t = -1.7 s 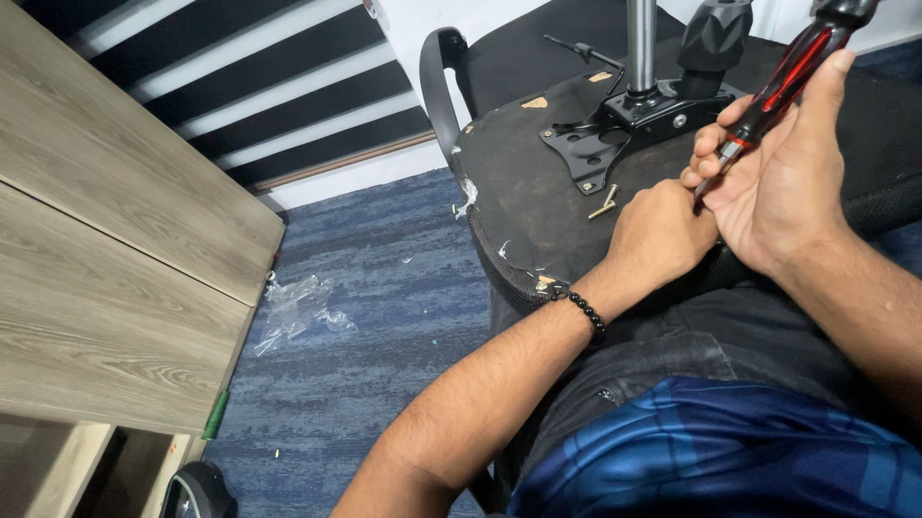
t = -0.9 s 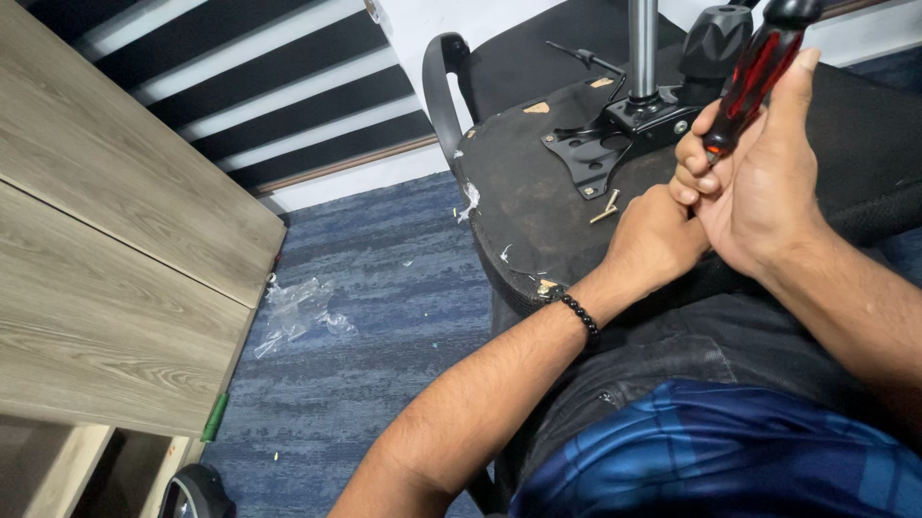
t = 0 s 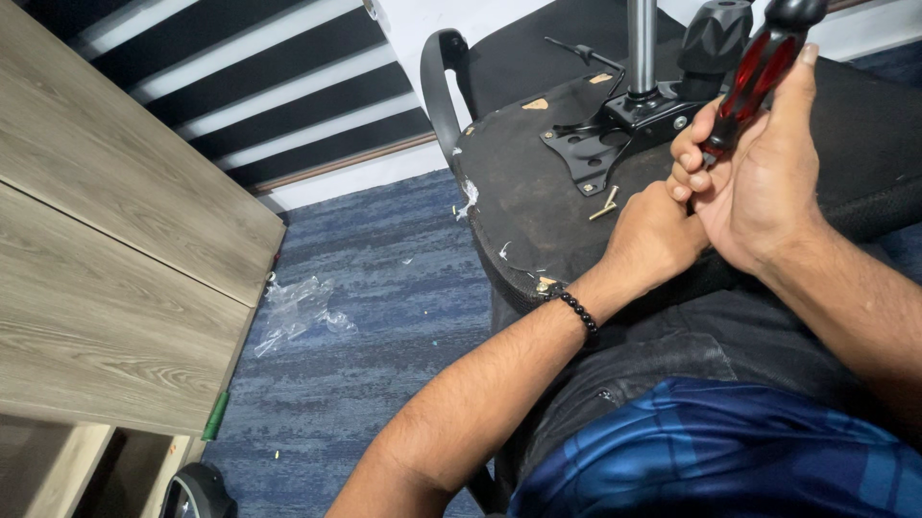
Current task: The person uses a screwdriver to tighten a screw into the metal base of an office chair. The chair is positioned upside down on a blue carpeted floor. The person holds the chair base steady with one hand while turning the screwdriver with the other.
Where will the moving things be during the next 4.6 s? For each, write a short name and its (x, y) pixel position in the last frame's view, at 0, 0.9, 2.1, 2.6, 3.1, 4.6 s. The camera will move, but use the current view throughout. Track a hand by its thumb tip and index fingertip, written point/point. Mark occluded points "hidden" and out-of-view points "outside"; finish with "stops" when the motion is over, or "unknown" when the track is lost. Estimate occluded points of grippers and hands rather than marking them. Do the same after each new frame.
red and black screwdriver: (749, 89) (773, 88) (786, 96) stops
right hand: (828, 74)/(721, 152) (855, 80)/(734, 148) (868, 84)/(747, 145) (862, 79)/(746, 145) (849, 73)/(735, 145) (855, 79)/(737, 148)

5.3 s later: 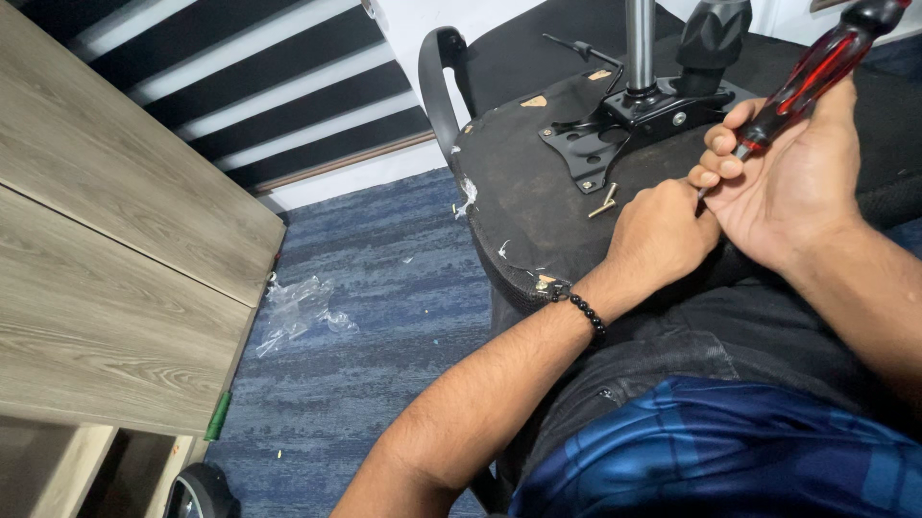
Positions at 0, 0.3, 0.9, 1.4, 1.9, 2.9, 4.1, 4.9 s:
red and black screwdriver: (795, 92) (799, 96) (809, 103) (785, 90) (761, 93) (774, 99) (776, 103) (806, 95)
right hand: (855, 77)/(752, 135) (843, 79)/(757, 134) (832, 91)/(773, 125) (890, 77)/(751, 132) (849, 81)/(723, 149) (892, 114)/(733, 163) (874, 108)/(734, 183) (895, 108)/(758, 178)

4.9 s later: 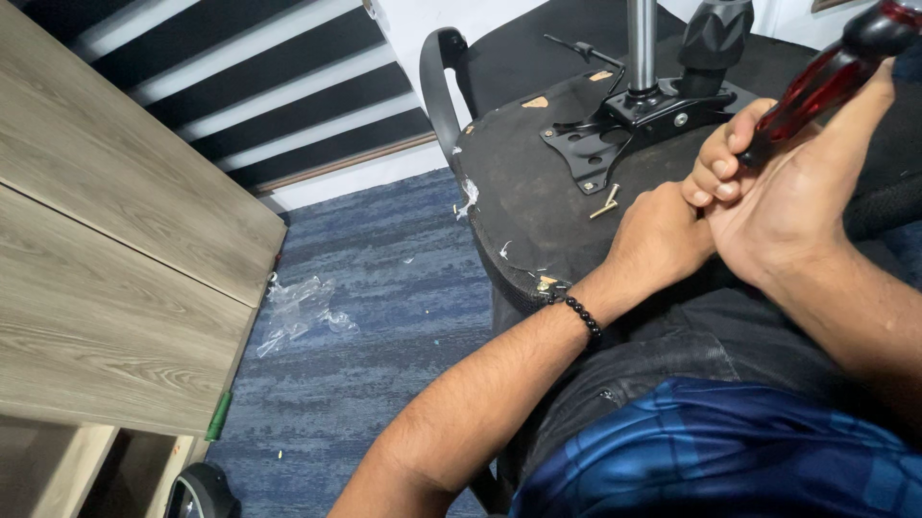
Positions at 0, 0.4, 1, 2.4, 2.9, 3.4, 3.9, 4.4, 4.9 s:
red and black screwdriver: (807, 95) (826, 97) (814, 95) (814, 94) (818, 96) (832, 97) (792, 95) (792, 97) (769, 100)
right hand: (896, 107)/(760, 177) (905, 92)/(783, 165) (897, 99)/(768, 168) (896, 94)/(765, 167) (894, 96)/(770, 167) (893, 91)/(783, 160) (898, 108)/(756, 169) (904, 125)/(749, 177) (876, 118)/(732, 165)

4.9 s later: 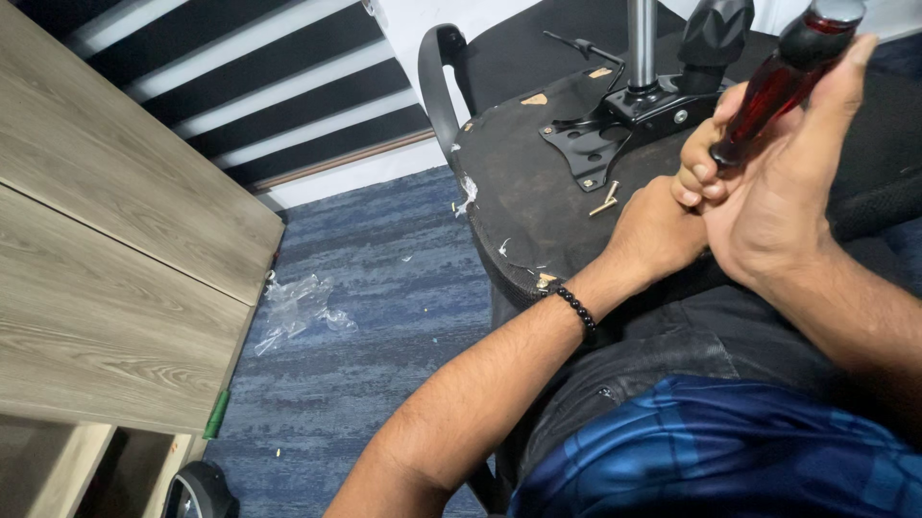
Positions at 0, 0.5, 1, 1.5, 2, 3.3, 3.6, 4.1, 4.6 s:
red and black screwdriver: (769, 95) (779, 88) (741, 94) (706, 101) (702, 97) (705, 75) (687, 87) (688, 81) (683, 97)
left hand: (724, 209)/(710, 219) (719, 203)/(710, 208) (726, 191)/(707, 210) (728, 198)/(704, 213) (726, 190)/(712, 212) (729, 181)/(704, 214) (726, 184)/(714, 203) (721, 192)/(708, 202) (728, 192)/(723, 195)
right hand: (877, 113)/(731, 161) (893, 106)/(737, 162) (819, 66)/(725, 105) (753, 17)/(702, 127) (763, 20)/(681, 118) outside/(698, 56) outside/(715, 18) outside/(681, 58) outside/(715, 29)

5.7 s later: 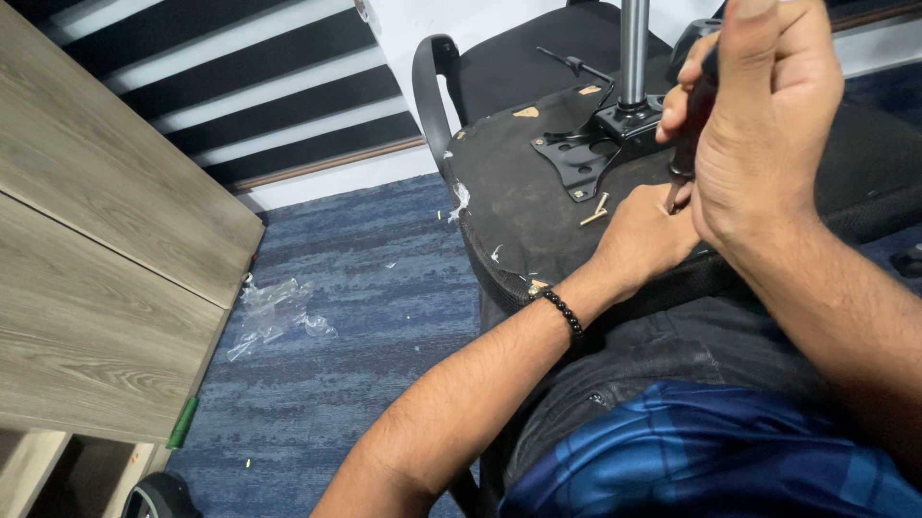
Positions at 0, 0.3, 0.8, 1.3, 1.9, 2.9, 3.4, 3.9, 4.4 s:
left hand: (713, 202)/(705, 219) (710, 208)/(702, 222) (715, 206)/(714, 211) (715, 209)/(703, 224) (714, 211)/(699, 227) (715, 214)/(705, 219) (714, 210)/(697, 226) (718, 218)/(706, 223) (715, 214)/(693, 236)
right hand: (746, 35)/(717, 56) (773, 30)/(692, 79) (750, 33)/(711, 60) (736, 23)/(728, 55) (762, 21)/(721, 61) (719, 36)/(730, 56) (786, 34)/(687, 87) (735, 37)/(720, 69) (777, 31)/(683, 106)

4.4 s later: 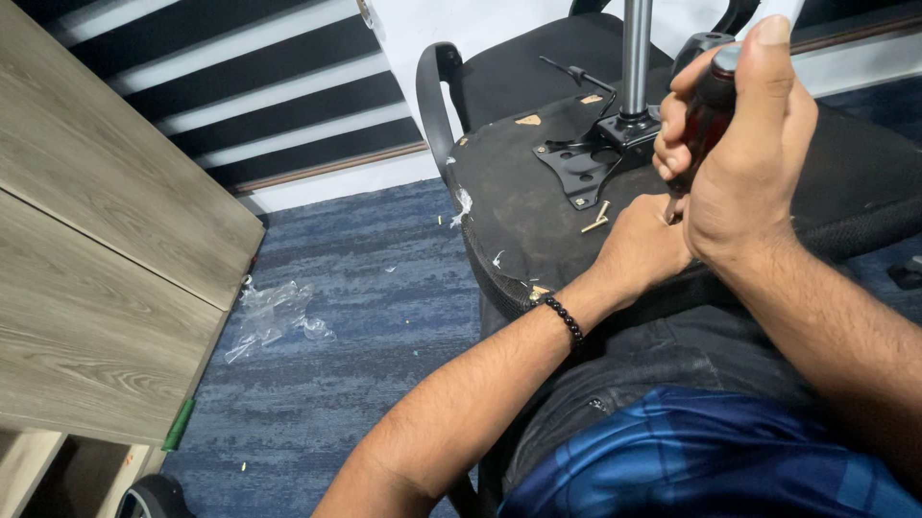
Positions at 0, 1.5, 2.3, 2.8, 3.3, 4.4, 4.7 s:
red and black screwdriver: (703, 124) (697, 132) (691, 138) (685, 139) (683, 140) stops
left hand: (712, 221)/(691, 242) (710, 217)/(697, 227) (711, 224)/(694, 218) (710, 227)/(696, 215) (714, 223)/(687, 234) (707, 230)/(693, 213) (710, 231)/(694, 220)
right hand: (772, 44)/(682, 116) (754, 58)/(671, 139) (757, 90)/(659, 164) (740, 77)/(655, 163) (724, 74)/(660, 144) (718, 78)/(650, 153) (723, 81)/(650, 159)

